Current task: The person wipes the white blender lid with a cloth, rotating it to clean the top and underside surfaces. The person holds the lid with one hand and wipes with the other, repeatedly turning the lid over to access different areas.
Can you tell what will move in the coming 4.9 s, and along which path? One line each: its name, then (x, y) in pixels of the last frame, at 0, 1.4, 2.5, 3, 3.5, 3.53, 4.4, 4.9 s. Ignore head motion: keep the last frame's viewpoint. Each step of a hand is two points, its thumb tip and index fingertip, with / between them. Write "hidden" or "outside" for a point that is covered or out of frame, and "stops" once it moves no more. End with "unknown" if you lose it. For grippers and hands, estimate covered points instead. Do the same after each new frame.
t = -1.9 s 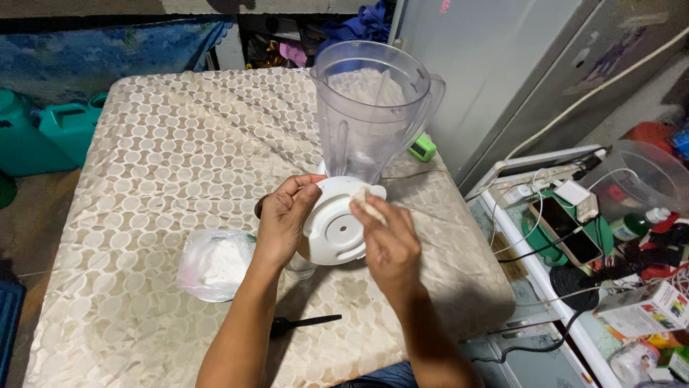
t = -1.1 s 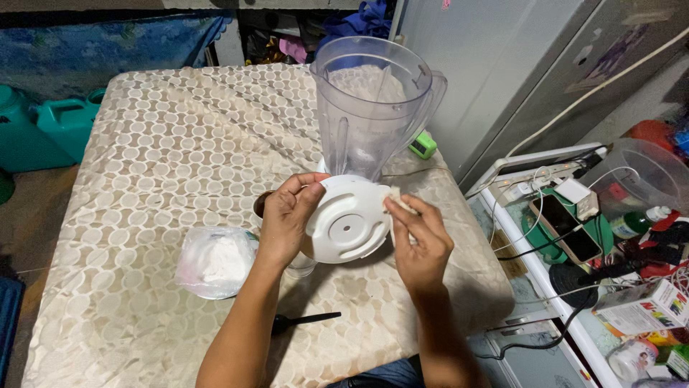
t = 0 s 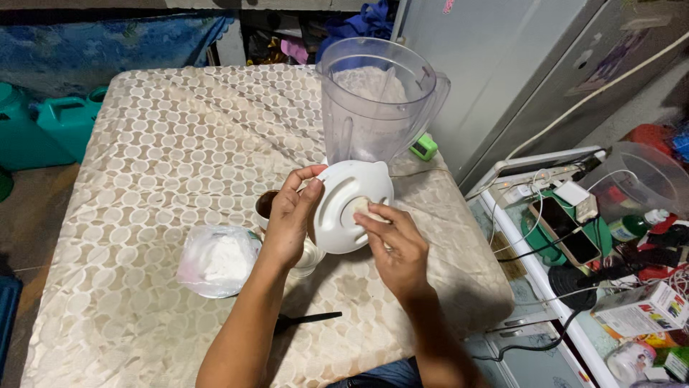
white round blender lid: (353, 208) (357, 215) (353, 207) (354, 202) (360, 206) (360, 205) (364, 212) (369, 214)
small off-white cloth: (364, 210) (358, 219) (343, 234) (358, 220) (357, 233) (360, 230) (366, 229) (355, 246)
left hand: (316, 182)/(325, 171) (327, 189)/(335, 176) (322, 186)/(326, 170) (340, 194)/(339, 176) (343, 197)/(344, 179) (344, 198)/(344, 180) (351, 201)/(352, 185) (350, 202)/(353, 186)
right hand: (368, 230)/(358, 214) (367, 233)/(358, 214) (347, 248)/(334, 230) (354, 228)/(360, 207) (351, 237)/(358, 221) (353, 233)/(362, 218) (361, 228)/(368, 224) (356, 253)/(358, 250)

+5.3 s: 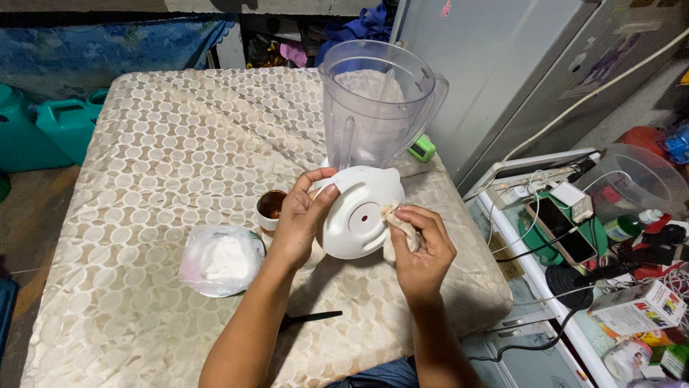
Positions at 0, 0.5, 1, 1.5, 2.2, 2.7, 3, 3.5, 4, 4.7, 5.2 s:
small off-white cloth: (398, 227) (402, 231) (394, 238) (402, 223) (374, 247) (394, 228) (391, 235) (369, 250) (386, 236) (373, 244) (371, 245)
left hand: (334, 190)/(335, 172) (324, 182)/(325, 166) (327, 185)/(328, 169) (337, 191)/(338, 173) (323, 186)/(322, 165) (332, 191)/(335, 173) (331, 190)/(332, 172) (322, 186)/(323, 168) (327, 188)/(329, 170) (320, 184)/(321, 167) (322, 185)/(325, 168)
right hand: (393, 226)/(400, 213) (398, 231)/(400, 217) (387, 232)/(391, 223) (399, 226)/(404, 215) (367, 245)/(369, 236) (394, 227)/(394, 219) (385, 233)/(386, 227) (364, 250)/(366, 245) (384, 235)/(386, 228) (372, 245)/(374, 240) (371, 245)/(374, 239)

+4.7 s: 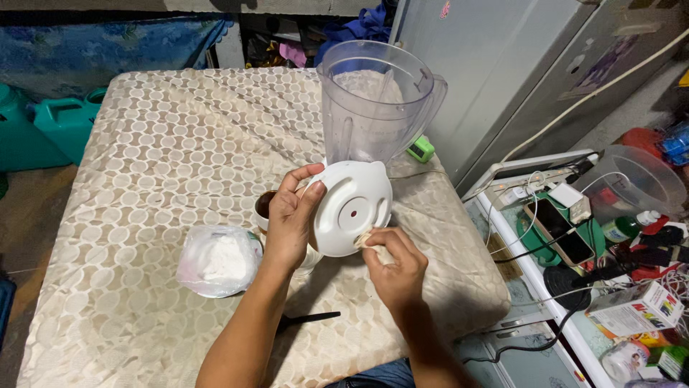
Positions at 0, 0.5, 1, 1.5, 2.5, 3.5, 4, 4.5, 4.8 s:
white round blender lid: (350, 209) (349, 209) (354, 214) (352, 210) (353, 212) (356, 221) (357, 224) (354, 226) (351, 225)
small off-white cloth: (371, 245) (369, 246) (387, 235) (364, 252) (367, 251) (396, 222) (384, 217) (376, 217) (389, 222)
left hand: (319, 185)/(320, 167) (321, 186)/(323, 169) (329, 189)/(330, 172) (321, 186)/(323, 168) (325, 187)/(328, 169) (344, 197)/(349, 181) (351, 205)/(354, 187) (351, 204)/(355, 188) (344, 200)/(349, 185)
right hand: (371, 246)/(372, 241) (369, 246)/(372, 240) (383, 236)/(388, 230) (363, 251)/(367, 246) (368, 251)/(371, 247) (400, 218)/(397, 200) (389, 217)/(383, 197) (382, 218)/(375, 198) (392, 220)/(388, 198)

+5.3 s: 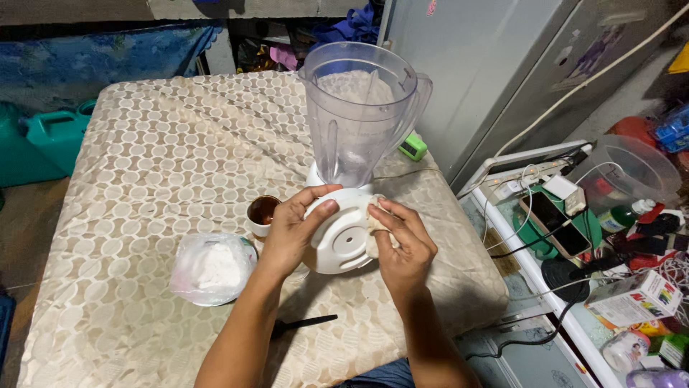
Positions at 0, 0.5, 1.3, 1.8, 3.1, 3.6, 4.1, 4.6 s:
white round blender lid: (344, 231) (341, 233) (335, 225) (338, 231) (347, 218) (349, 214) stops
small off-white cloth: (376, 228) (366, 224) (376, 224) (377, 221) (334, 220) (322, 241) (326, 260) (330, 267)
left hand: (333, 204)/(340, 191) (334, 206)/(339, 192) (320, 197)/(326, 184) (326, 203)/(332, 189) (297, 184)/(332, 182) (323, 198)/(329, 176) (322, 196)/(325, 171) (316, 194)/(321, 168)
right hand: (383, 226)/(374, 205) (369, 228)/(363, 207) (383, 222)/(377, 203) (382, 222)/(375, 199) (346, 227)/(331, 209) (320, 252)/(312, 243) (334, 264)/(316, 251) (334, 277)/(322, 260)

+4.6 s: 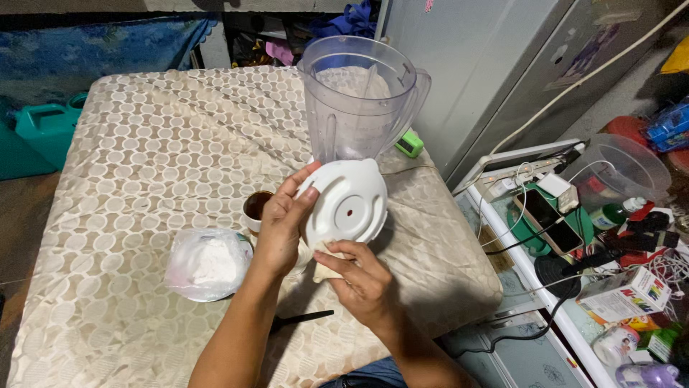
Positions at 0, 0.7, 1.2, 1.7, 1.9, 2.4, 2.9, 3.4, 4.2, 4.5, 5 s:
white round blender lid: (343, 207) (334, 203) (327, 205) (337, 213) (364, 226) (370, 219) (359, 225) (348, 232) (350, 238) stops
small off-white cloth: (327, 263) (337, 263) (372, 244) (390, 231) (409, 216) (397, 221) (385, 227) (371, 233) (362, 218) (351, 219) (341, 243)
left hand: (314, 189)/(319, 164) (297, 185)/(304, 159) (286, 183)/(296, 160) (322, 210)/(327, 178) (360, 277)/(372, 225) (351, 285)/(397, 260) (332, 200)/(336, 175) (332, 203)/(337, 187) (330, 200)/(339, 191) (335, 200)/(349, 191) (333, 199)/(342, 187)
right hand: (331, 272)/(320, 255) (341, 269)/(329, 254) (370, 245)/(363, 231) (386, 223)/(388, 210) (416, 217)/(404, 203) (423, 227)/(409, 202) (405, 234)/(400, 207) (365, 237)/(365, 218) (366, 234)/(359, 207) (354, 231)/(348, 208) (349, 246)/(336, 236)

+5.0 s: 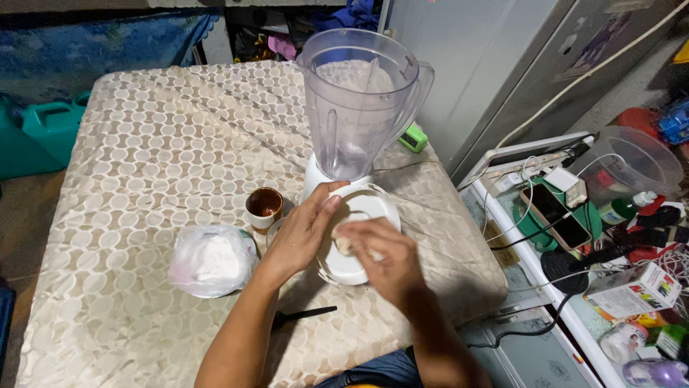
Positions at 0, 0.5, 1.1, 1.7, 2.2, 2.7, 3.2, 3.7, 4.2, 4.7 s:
white round blender lid: (357, 234) (361, 231) (361, 221) (364, 220) (365, 221) (356, 221) (353, 220) (347, 213) stops
small off-white cloth: (343, 240) (344, 247) (354, 240) (345, 243) (357, 231) (363, 232) (357, 214) (359, 236) (359, 237) (372, 212)
left hand: (335, 196)/(344, 184) (336, 195)/(348, 183) (331, 192)/(342, 174) (331, 194)/(342, 176) (338, 197)/(347, 176) (330, 192)/(338, 176) (330, 188)/(335, 175) (324, 186)/(329, 171) stops
right hand: (351, 243)/(339, 234) (344, 253)/(337, 234) (346, 242)/(342, 229) (344, 246)/(336, 230) (364, 243)/(352, 230) (372, 241)/(355, 228) (362, 223)/(353, 203) (359, 243)/(354, 229) (364, 241)/(350, 228) (380, 223)/(369, 199)

